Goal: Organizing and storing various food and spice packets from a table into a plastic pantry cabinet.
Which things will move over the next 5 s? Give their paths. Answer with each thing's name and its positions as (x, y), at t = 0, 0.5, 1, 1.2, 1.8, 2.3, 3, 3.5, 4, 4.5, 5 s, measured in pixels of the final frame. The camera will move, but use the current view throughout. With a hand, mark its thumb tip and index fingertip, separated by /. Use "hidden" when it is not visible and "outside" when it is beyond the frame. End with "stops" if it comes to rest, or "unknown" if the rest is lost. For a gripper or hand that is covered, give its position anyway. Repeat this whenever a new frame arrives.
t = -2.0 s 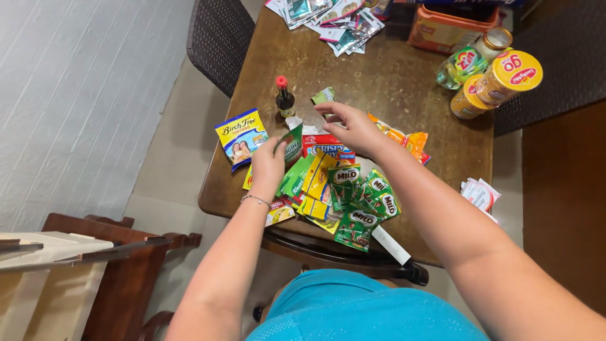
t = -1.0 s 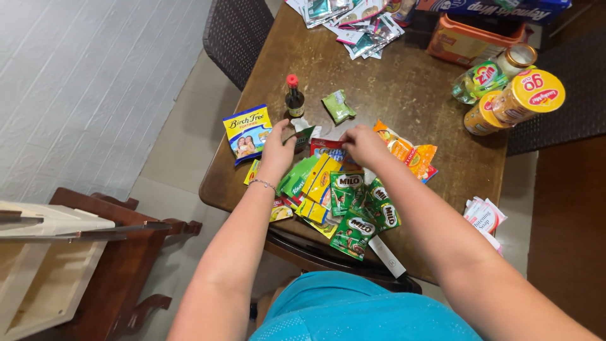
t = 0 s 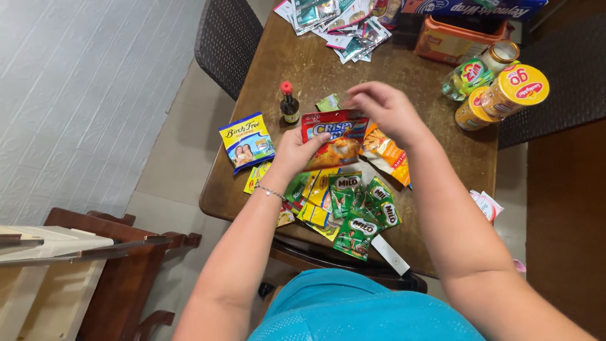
red Crispy Fry packet: (334, 138) (356, 116) (360, 118) (358, 119) (334, 92) (314, 106) (325, 108) (326, 103) (331, 87) (335, 75) (331, 72)
orange Good Life breadcrumbs bag: (386, 154) (386, 154) (386, 154) (386, 154) (386, 154) (386, 154) (383, 126) (406, 68) hidden hidden (444, 27)
left hand: (327, 137)/(329, 135) (327, 107)/(352, 113) (329, 117)/(344, 116) (329, 119)/(343, 119) (362, 113)/(334, 77) (303, 101)/(317, 94) (309, 102)/(322, 100) (310, 95)/(323, 94) (321, 82)/(338, 82) (354, 87)/(357, 75) (362, 95)/(351, 76)
right hand: (356, 98)/(350, 94) (346, 145)/(352, 114) (387, 139)/(357, 122) (387, 139)/(358, 123) (335, 139)/(341, 98) (383, 129)/(385, 112) (374, 144)/(384, 119) (398, 108)/(399, 94) (384, 120)/(396, 115) (390, 122)/(396, 122) (393, 97)/(390, 89)

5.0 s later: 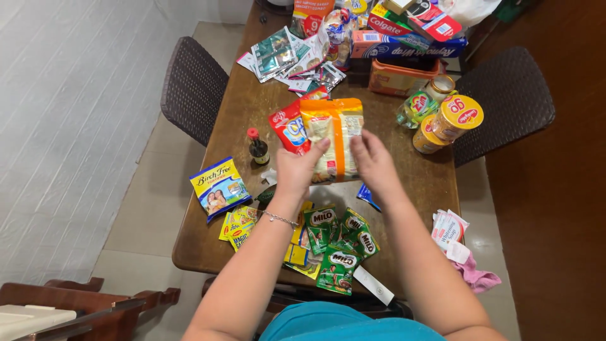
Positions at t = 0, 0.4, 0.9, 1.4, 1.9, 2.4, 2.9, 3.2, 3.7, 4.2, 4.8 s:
red Crispy Fry packet: (294, 127) (296, 126) (307, 122) (298, 117) (297, 117) (291, 131) (232, 160) (124, 266) outside outside outside
orange Good Life breadcrumbs bag: hidden hidden hidden hidden (312, 105) hidden hidden outside hidden hidden outside
left hand: (327, 140)/(315, 124) (316, 131)/(318, 127) (329, 130)/(330, 122) (287, 111)/(302, 113) (298, 119)/(321, 116) (327, 145)/(326, 131) (277, 175)/(271, 155) (183, 269)/(167, 233) outside outside outside
right hand: (355, 139)/(352, 131) (353, 137)/(350, 137) (359, 133)/(349, 127) (382, 139)/(363, 126) (360, 131)/(354, 109) (338, 146)/(346, 123) (288, 166)/(291, 144) (206, 240)/(200, 214) outside outside outside

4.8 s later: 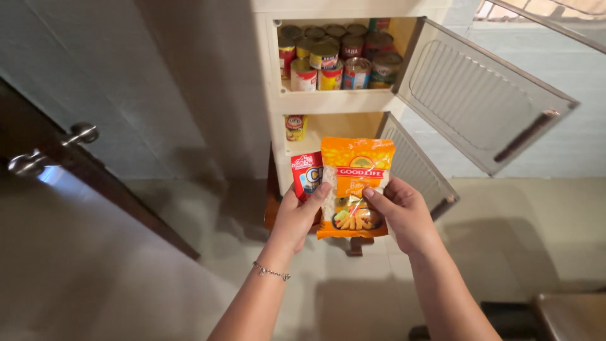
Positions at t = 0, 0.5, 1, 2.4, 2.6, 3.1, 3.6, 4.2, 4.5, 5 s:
red Crispy Fry packet: (309, 178) (293, 148) (293, 133) (305, 121) (305, 118) (301, 115) (318, 117) (339, 102) stops
orange Good Life breadcrumbs bag: (355, 188) (316, 141) (298, 134) (296, 147) (298, 143) (307, 130) (320, 130) (314, 125) stops
left hand: (325, 185)/(326, 176) (297, 154)/(304, 149) (299, 138)/(300, 132) (304, 124)/(302, 116) (302, 123)/(299, 116) (298, 120)/(294, 112) (309, 120)/(306, 113) (322, 95)/(319, 89) stops
right hand: (369, 188)/(363, 178) (345, 156)/(342, 154) (333, 144)/(333, 142) (345, 112)/(345, 109) (347, 107)/(344, 104) (344, 95)/(341, 94) (353, 99)/(363, 97) (362, 93)/(360, 94) (371, 82)/(353, 83) (349, 98)/(360, 87)

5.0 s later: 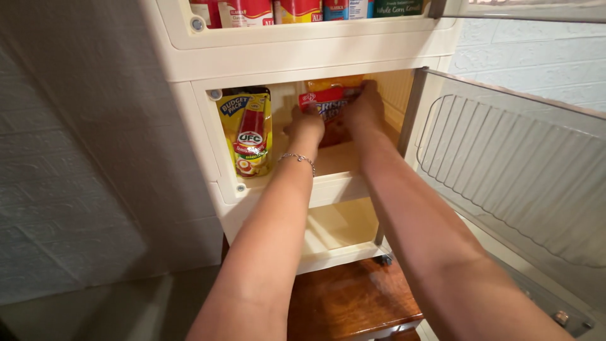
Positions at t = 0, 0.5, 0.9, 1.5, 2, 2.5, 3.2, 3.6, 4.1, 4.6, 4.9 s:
red Crispy Fry packet: (329, 114) (329, 111) (326, 103) (330, 99) (338, 97) (338, 97) hidden hidden hidden hidden hidden
left hand: (311, 108)/(290, 105) (314, 118)/(300, 113) (317, 125)/(307, 120) (322, 122)/(319, 120) (326, 126)/(330, 124) (434, 74)/(368, 60) unknown
right hand: (346, 107)/(359, 88) (320, 119)/(338, 115) (327, 133)/(329, 124) (330, 140)/(328, 127) (338, 140)/(333, 121) (411, 74)/(418, 43) unknown

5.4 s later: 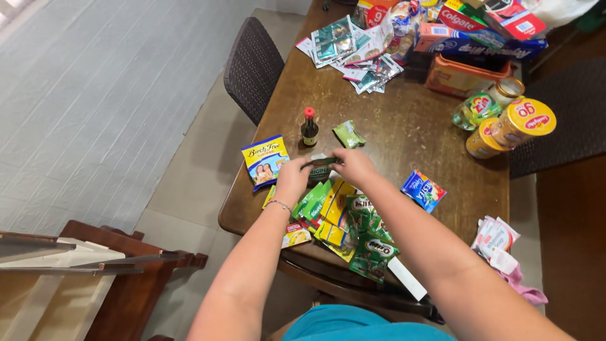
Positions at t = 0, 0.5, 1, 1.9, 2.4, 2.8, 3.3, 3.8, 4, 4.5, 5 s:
green Del Monte tomato sauce pouch: (320, 169) (325, 151) (337, 131) (357, 127) (335, 121) (322, 135) (319, 136) (309, 137) (297, 140) (288, 146) (292, 130)
yellow and blue Birch Tree milk packet: (266, 162) (266, 162) (266, 162) (266, 162) (266, 162) (266, 162) (266, 162) (263, 163) (265, 166) (257, 156) (262, 115)
left hand: (312, 167)/(311, 162) (317, 141)/(317, 140) (326, 125)/(331, 133) (335, 108)/(348, 107) (350, 130)/(331, 110) (310, 114)/(319, 112) (270, 165)/(240, 169) (270, 164)/(240, 166) (272, 166)/(243, 168) (266, 155)/(251, 153) (278, 123)/(272, 113)
right hand: (331, 167)/(330, 159) (331, 156)/(329, 147) (341, 134)/(340, 127) (386, 109)/(349, 106) (360, 113)/(329, 112) (328, 135)/(327, 133) (326, 136)/(327, 132) (312, 137)/(315, 135) (300, 141)/(304, 139) (290, 145)/(291, 142) (296, 126)/(289, 121)

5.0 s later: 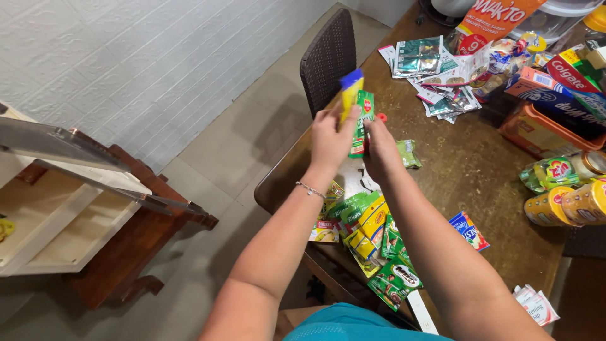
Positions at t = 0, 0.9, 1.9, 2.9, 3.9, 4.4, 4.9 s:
green Del Monte tomato sauce pouch: (362, 123) hidden (438, 110) (370, 95) (190, 154) outside outside
yellow and blue Birch Tree milk packet: (350, 98) (395, 110) (403, 109) (382, 61) (181, 147) outside outside
left hand: (357, 111)/(353, 100) (388, 114)/(370, 79) (372, 97)/(355, 92) (368, 95)/(370, 80) (211, 182)/(172, 141) outside outside
right hand: (368, 120)/(361, 113) (405, 121)/(382, 103) (418, 108)/(400, 100) (390, 102)/(411, 62) (239, 122)/(229, 109) (42, 200)/(20, 179) outside

